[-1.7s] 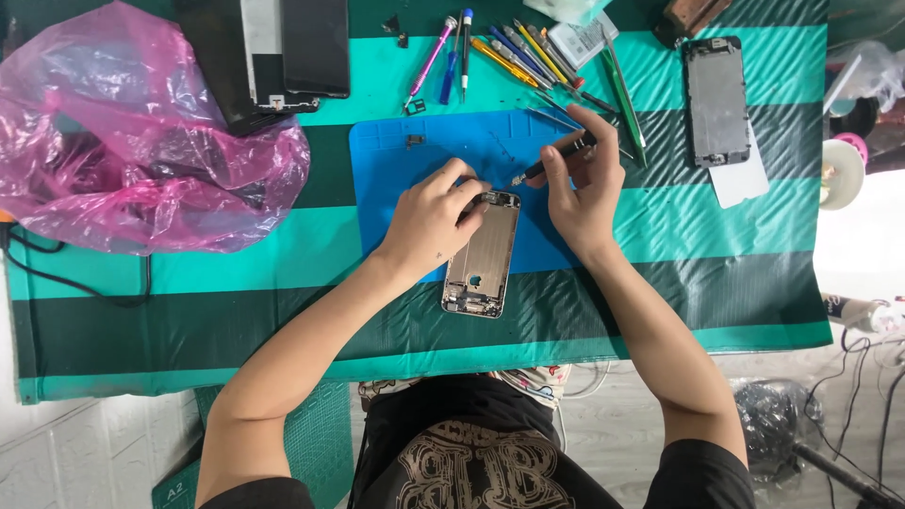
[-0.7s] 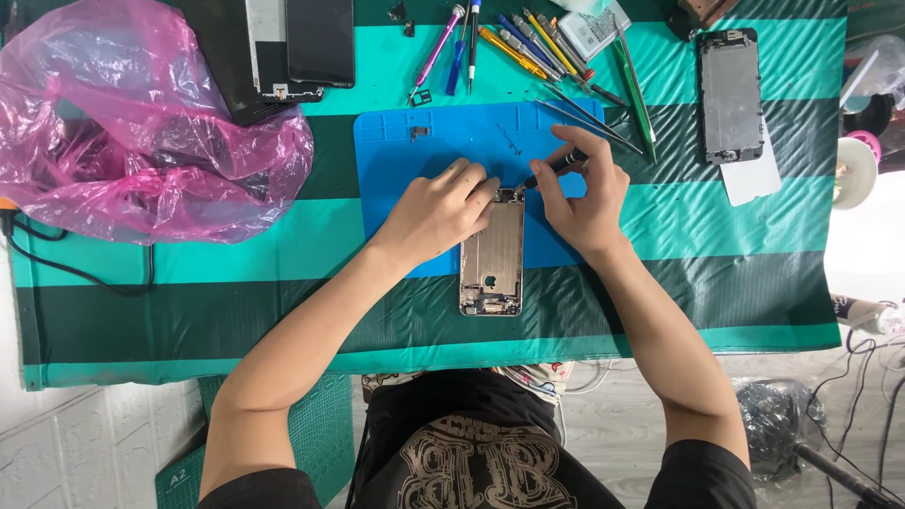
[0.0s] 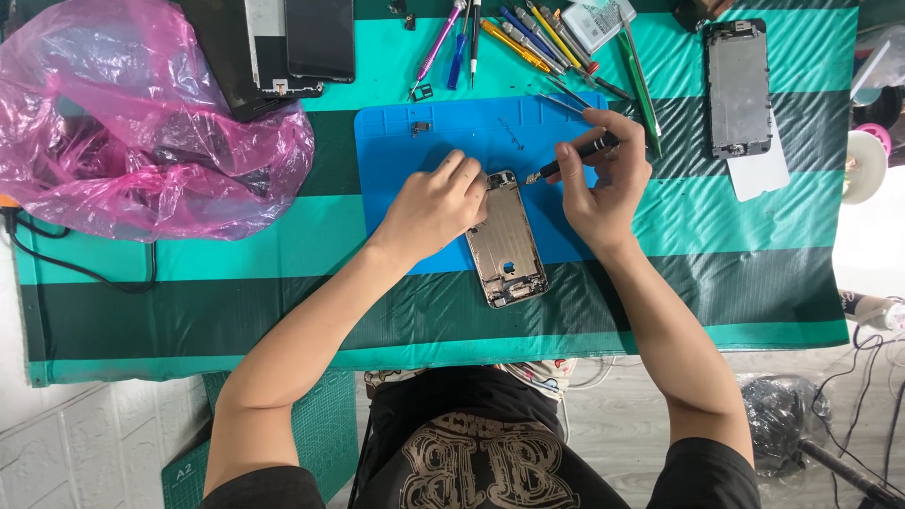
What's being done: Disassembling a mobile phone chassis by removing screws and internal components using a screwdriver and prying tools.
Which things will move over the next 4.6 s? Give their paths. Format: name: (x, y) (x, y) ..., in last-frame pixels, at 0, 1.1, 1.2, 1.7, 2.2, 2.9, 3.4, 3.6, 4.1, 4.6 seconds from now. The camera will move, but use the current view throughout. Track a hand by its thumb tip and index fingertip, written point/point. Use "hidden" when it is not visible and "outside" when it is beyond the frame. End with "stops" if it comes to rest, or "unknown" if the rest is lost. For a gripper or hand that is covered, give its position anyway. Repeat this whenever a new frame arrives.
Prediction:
black precision screwdriver: (573, 157) (552, 162) (548, 166) (546, 171) (543, 171) (546, 171) (547, 172) (542, 175) (533, 179) (534, 174)
left hand: (487, 190)/(473, 187) (494, 188)/(496, 186) (495, 192)/(495, 187) (496, 213)/(500, 188) (495, 223)/(498, 190) (497, 238)/(500, 191) stops
right hand: (568, 142)/(591, 113) (549, 156)/(578, 111) (543, 160)/(570, 113) (540, 170)/(557, 126) (543, 170)/(557, 127) (545, 166)/(558, 124) (538, 170)/(552, 130) (529, 169)/(539, 132) (510, 188)/(542, 171) (526, 177)/(545, 158)

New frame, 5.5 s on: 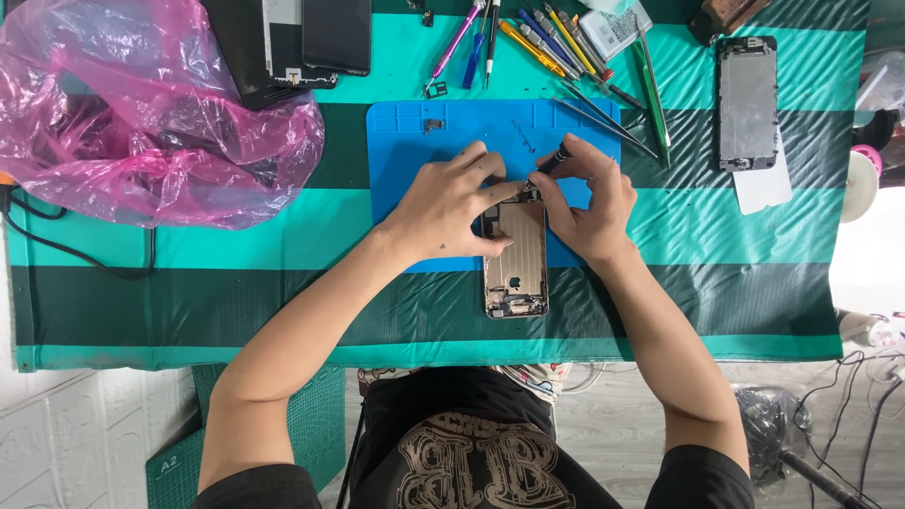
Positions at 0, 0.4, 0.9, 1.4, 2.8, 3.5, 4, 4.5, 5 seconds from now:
black precision screwdriver: (549, 165) (543, 178) (533, 187) (533, 188) (534, 182) (536, 182) stops
left hand: (509, 241)/(510, 198) (509, 242)/(510, 199) (506, 242)/(507, 202) (506, 241)/(508, 203) (508, 242)/(510, 200) (512, 241)/(516, 194) (508, 192)/(533, 180) (507, 196)/(537, 166) (500, 197)/(538, 163)
right hand: (539, 174)/(570, 137) (532, 185)/(564, 158) (519, 194)/(535, 173) (519, 190)/(535, 173) (523, 184)/(537, 168) (518, 184)/(539, 161) (555, 213)/(549, 161) (553, 215)/(546, 161) (552, 206)/(551, 157)

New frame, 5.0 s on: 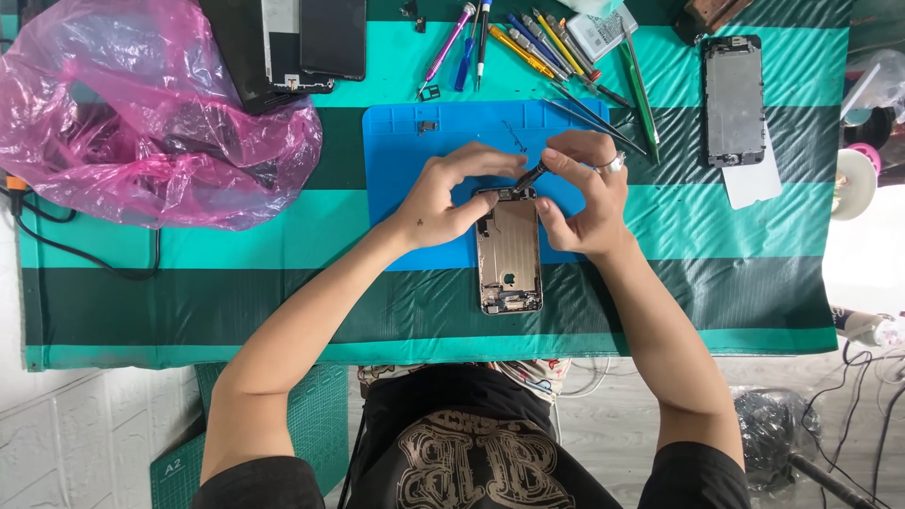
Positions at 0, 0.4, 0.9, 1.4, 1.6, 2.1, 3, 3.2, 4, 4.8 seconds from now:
black precision screwdriver: (532, 175) (525, 181) (530, 175) (551, 165) (543, 169) (537, 173) (530, 177) (526, 181) (521, 186) (537, 173)
left hand: (492, 193)/(527, 158) (498, 208)/(533, 164) (481, 183)/(515, 164) (499, 197)/(508, 183) (501, 204)/(505, 188) stops
right hand: (541, 200)/(539, 151) (528, 210)/(523, 163) (519, 180)/(534, 155) (544, 168)/(568, 142) (532, 172)/(553, 148) (527, 175)/(544, 154) (521, 180)/(537, 160) (522, 184)/(528, 167) (510, 193)/(521, 172) (535, 177)/(544, 150)

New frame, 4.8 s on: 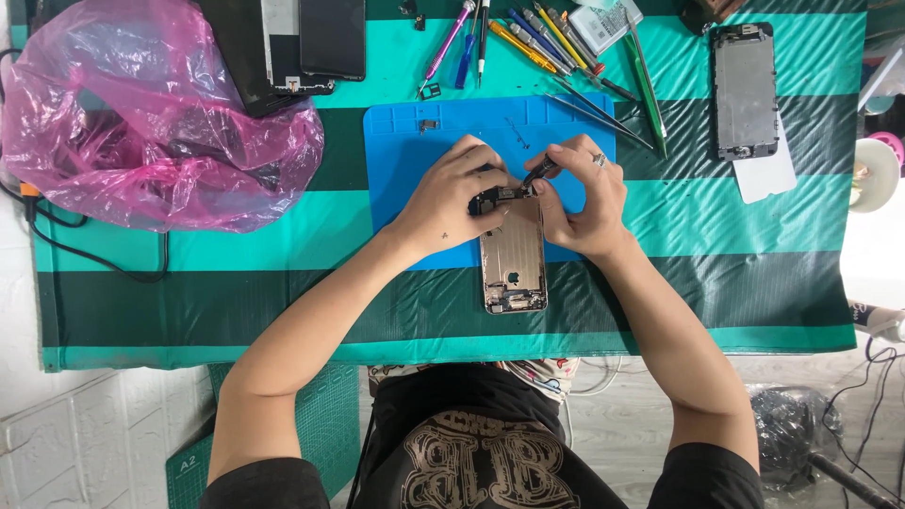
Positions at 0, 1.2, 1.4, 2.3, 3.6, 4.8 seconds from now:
black precision screwdriver: (539, 171) (531, 175) (534, 175) (534, 174) (565, 159) (555, 161)
left hand: (502, 204)/(504, 191) (503, 203)/(502, 191) (502, 202)/(504, 192) (502, 203)/(504, 191) (438, 110)/(429, 110) (467, 140)/(476, 135)
right hand: (538, 174)/(545, 147) (528, 178)/(538, 154) (529, 178)/(539, 156) (528, 176)/(541, 154) (566, 163)/(593, 139) (548, 166)/(573, 140)

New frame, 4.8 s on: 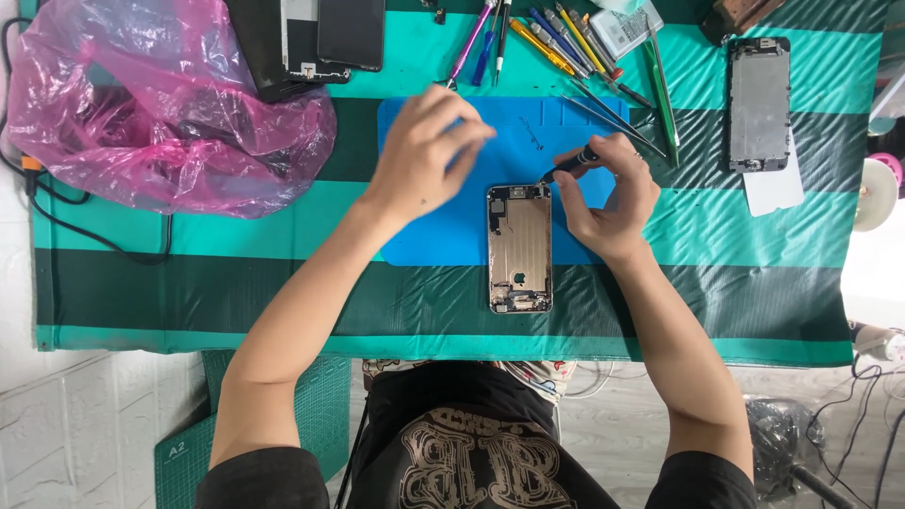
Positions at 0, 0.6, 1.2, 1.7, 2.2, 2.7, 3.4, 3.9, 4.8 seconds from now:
black precision screwdriver: (571, 164) (545, 176) (545, 177) (546, 176) (549, 172) (534, 182) (524, 190) (535, 174) (528, 189)
left hand: (483, 139)/(492, 133) (511, 198)/(502, 189) (511, 198)/(503, 189) (512, 202)/(503, 189) (510, 199)/(505, 189) (511, 199)/(506, 188) (513, 196)/(505, 189) (498, 202)/(537, 175) (504, 213)/(544, 186)
right hand: (563, 169)/(591, 144) (531, 182)/(557, 158) (529, 181)/(556, 157) (530, 182)/(558, 157) (539, 175)/(562, 151) (518, 183)/(537, 167) (505, 191)/(519, 172) (537, 194)/(540, 152) (532, 232)/(515, 176)

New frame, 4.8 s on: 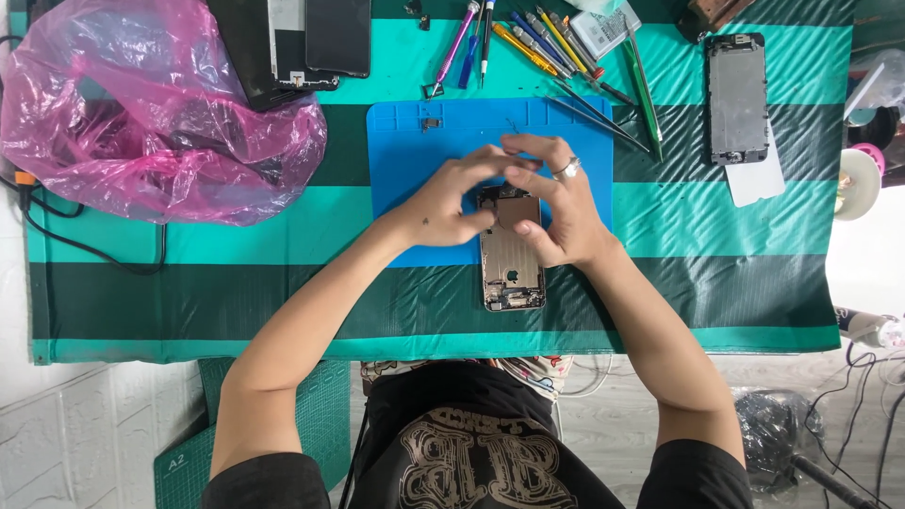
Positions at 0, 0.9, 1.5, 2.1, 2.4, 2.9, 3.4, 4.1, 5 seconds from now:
black precision screwdriver: (515, 184) (517, 185) (521, 183) (520, 180) (515, 185) (520, 173) (529, 172) (529, 169) (519, 174)
left hand: (494, 209)/(531, 182) (512, 192)/(516, 180) (511, 190)/(507, 181) (508, 184)/(497, 191) (503, 181)/(503, 177) (498, 172)/(505, 152) (494, 174)/(507, 159) (494, 177)/(510, 173) (489, 178)/(513, 183)
right hand: (521, 226)/(501, 172) (508, 194)/(516, 169) (518, 185)/(520, 167) (511, 180)/(519, 163) (504, 184)/(514, 165) (517, 177)/(520, 156) (519, 178)/(533, 154) (516, 176)/(530, 149) (505, 183)/(522, 150)

